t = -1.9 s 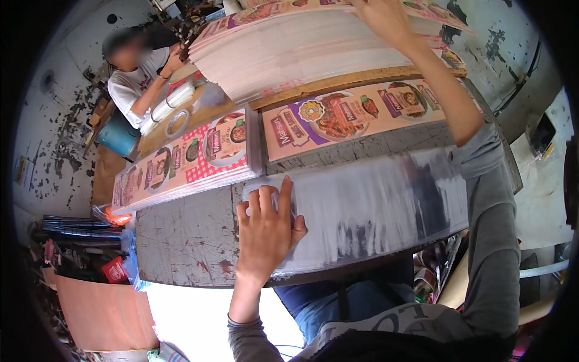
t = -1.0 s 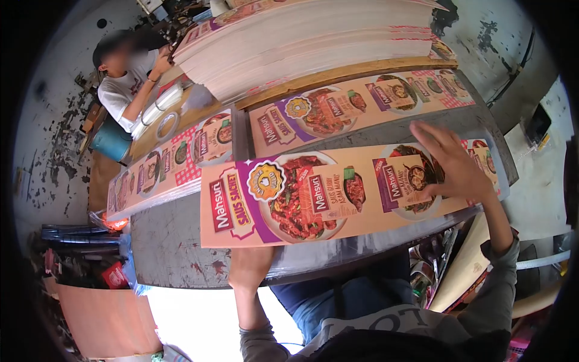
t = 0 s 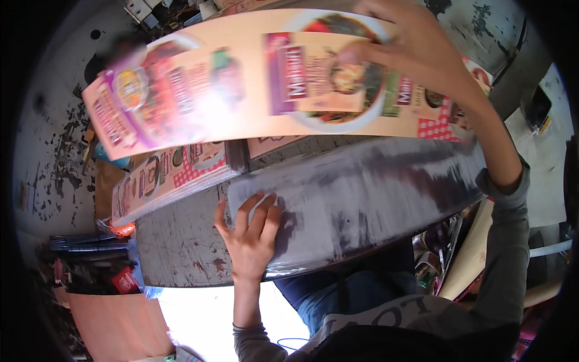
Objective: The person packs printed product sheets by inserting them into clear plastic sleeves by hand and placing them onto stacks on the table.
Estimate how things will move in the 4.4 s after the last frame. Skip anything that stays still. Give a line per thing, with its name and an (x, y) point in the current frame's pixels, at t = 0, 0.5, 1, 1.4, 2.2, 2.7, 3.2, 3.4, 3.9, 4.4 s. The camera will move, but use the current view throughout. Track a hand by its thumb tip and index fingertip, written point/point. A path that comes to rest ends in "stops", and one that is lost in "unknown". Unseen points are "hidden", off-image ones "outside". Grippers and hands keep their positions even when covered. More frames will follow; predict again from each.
printed Mahsuri sauce sheet: (258, 77) (98, 153) (183, 161) (321, 145) (372, 127) (371, 128) (372, 120) (373, 122) (362, 154) (360, 138)
clear plastic sleeve: (375, 199) (356, 214) (338, 235) (334, 223) (321, 205) (308, 202) (316, 204) (323, 209) (373, 221) (375, 205)
left hand: (270, 213)/(271, 209) (276, 219)/(277, 218) (270, 216)/(260, 223) (264, 212)/(253, 214) (245, 207)/(239, 193) (237, 199)/(226, 185) (242, 201)/(234, 187) (242, 201)/(238, 188) (218, 198)/(216, 188) (221, 199)/(214, 185)
right hand: (347, 53)/(356, 29) (117, 133)/(141, 83) (216, 143)/(240, 113) (370, 127)/(375, 105) (426, 106)/(433, 90) (425, 104)/(429, 88) (419, 84)/(429, 78) (423, 90)/(432, 83) (376, 133)/(392, 119) (372, 114)/(395, 100)

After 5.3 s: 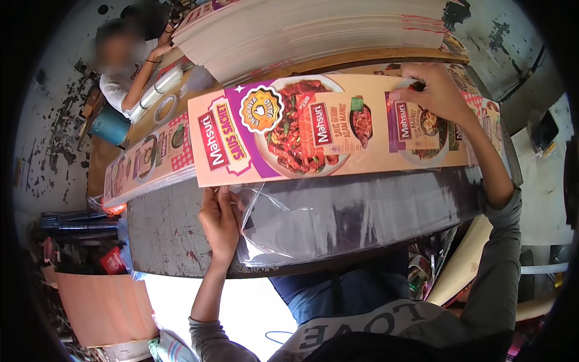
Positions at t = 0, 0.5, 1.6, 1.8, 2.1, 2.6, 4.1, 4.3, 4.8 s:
printed Mahsuri sauce sheet: (371, 125) (370, 117) (381, 121) (381, 122) (383, 151) (389, 141) (383, 184) (383, 179) (376, 180)
clear plastic sleeve: (366, 208) (362, 204) (351, 204) (354, 206) (369, 232) (365, 226) (385, 211) (384, 207) (377, 201)
left hand: (222, 187)/(229, 184) (216, 186)/(226, 188) (225, 181)/(239, 189) (226, 180)/(240, 189) (221, 184)/(234, 186) (252, 233)/(250, 228) (287, 231)/(262, 198) (299, 226)/(274, 176) (279, 220)/(253, 174)
right hand: (390, 97)/(415, 87) (399, 92)/(419, 80) (418, 103)/(420, 83) (420, 98)/(432, 86) (412, 115)/(423, 104) (421, 106)/(429, 99) (421, 203)/(423, 163) (433, 204)/(435, 147) (475, 159)/(480, 123)

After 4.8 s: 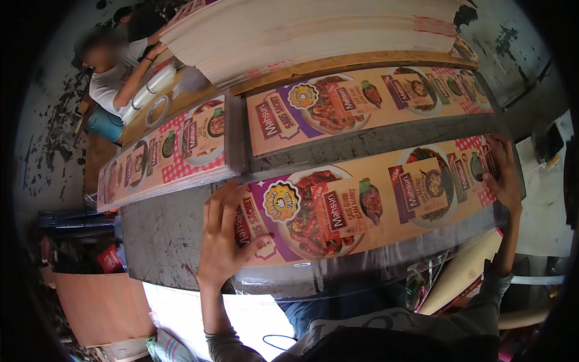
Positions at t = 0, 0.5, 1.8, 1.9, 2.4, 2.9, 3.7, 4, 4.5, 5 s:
printed Mahsuri sauce sheet: (377, 199) (376, 198) (380, 218) (380, 222) (383, 231) (382, 234) (383, 234) stops
clear plastic sleeve: (377, 222) (377, 218) (381, 230) (381, 232) (383, 238) stops
left hand: (273, 238)/(245, 190) (270, 231)/(242, 188) (276, 236)/(251, 197) (276, 237)/(249, 201) (264, 232)/(243, 212) (249, 227)/(230, 221) (243, 218)/(229, 222) (241, 215)/(225, 221) (255, 225)/(242, 219) (269, 226)/(251, 221)
right hand: (481, 176)/(488, 137) (478, 167)/(487, 132) (479, 170)/(491, 149) (477, 170)/(491, 150) (479, 170)/(494, 153) (489, 161)/(495, 156) (491, 155)/(495, 156) (492, 152)/(496, 155) (486, 161)/(493, 153) (449, 180)/(461, 164)

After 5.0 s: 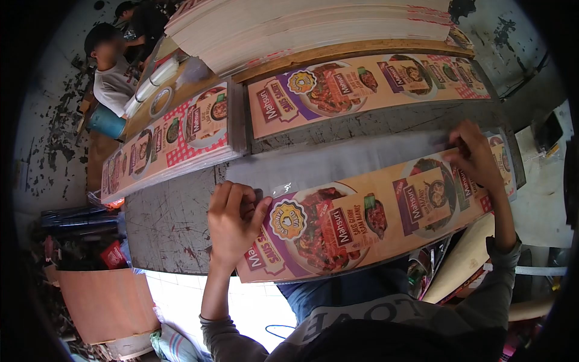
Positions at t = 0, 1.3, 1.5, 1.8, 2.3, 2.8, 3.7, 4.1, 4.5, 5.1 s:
printed Mahsuri sauce sheet: (382, 214) (380, 214) (380, 212) (377, 214) (367, 199) (375, 187) (370, 81) stops
clear plastic sleeve: (382, 214) (380, 214) (380, 212) (377, 214) (367, 199) (375, 187) (370, 81) stops
left hand: (270, 203)/(253, 199) (294, 231)/(271, 199) (274, 232)/(247, 200) (232, 238)/(213, 217) (203, 249)/(193, 236) (214, 224)/(188, 208) (281, 132)/(289, 98) (284, 130)/(299, 105) (284, 127)/(297, 107) (284, 134)/(290, 110)
right hand: (445, 159)/(456, 143) (403, 241)/(405, 186) (493, 180)/(486, 155) (504, 172)/(506, 159) (522, 157)/(519, 147) (513, 158)/(514, 138) (481, 80)/(481, 78) (485, 77)/(482, 72) (484, 79)/(479, 77) (479, 82)/(478, 77)

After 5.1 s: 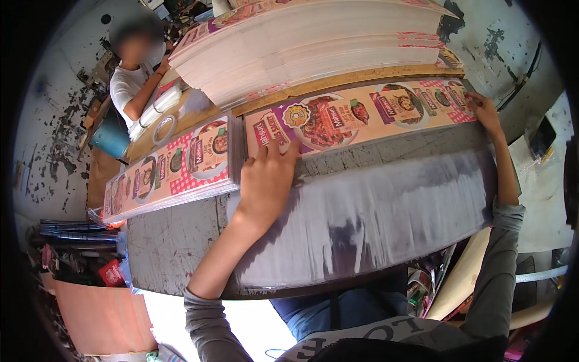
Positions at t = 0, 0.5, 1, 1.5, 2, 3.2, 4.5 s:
printed Mahsuri sauce sheet: (280, 4) (280, 4) hidden hidden hidden hidden (355, 85)
left hand: (282, 166)/(288, 143) (228, 273)/(208, 247) outside outside outside outside (274, 240)/(255, 210)
right hand: (470, 100)/(468, 95) (505, 181)/(502, 166) (467, 226)/(462, 224) (455, 224)/(453, 223) (402, 217)/(403, 199) (368, 5)/outside (498, 134)/(496, 114)

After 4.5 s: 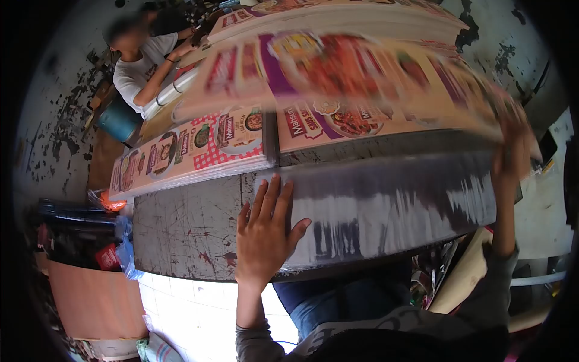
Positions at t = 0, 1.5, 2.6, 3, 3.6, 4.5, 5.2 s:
printed Mahsuri sauce sheet: (407, 77) (412, 193) (435, 120) (207, 94) (187, 115) (392, 146) (395, 144)
clear plastic sleeve: (385, 208) (385, 208) (387, 217) (385, 217) (374, 222) (378, 225) (374, 228)
left hand: (304, 219)/(287, 188) (301, 230)/(277, 200) (277, 217)/(279, 213) (279, 222)/(277, 221) (274, 216)/(270, 212) (247, 208)/(243, 195) (247, 201)/(239, 195)
right hand: (506, 135)/(504, 118) (445, 180)/(447, 152) (492, 128)/(504, 117) (268, 65)/(278, 27) (210, 94)/(237, 62) (426, 131)/(436, 118) (436, 129)/(441, 118)

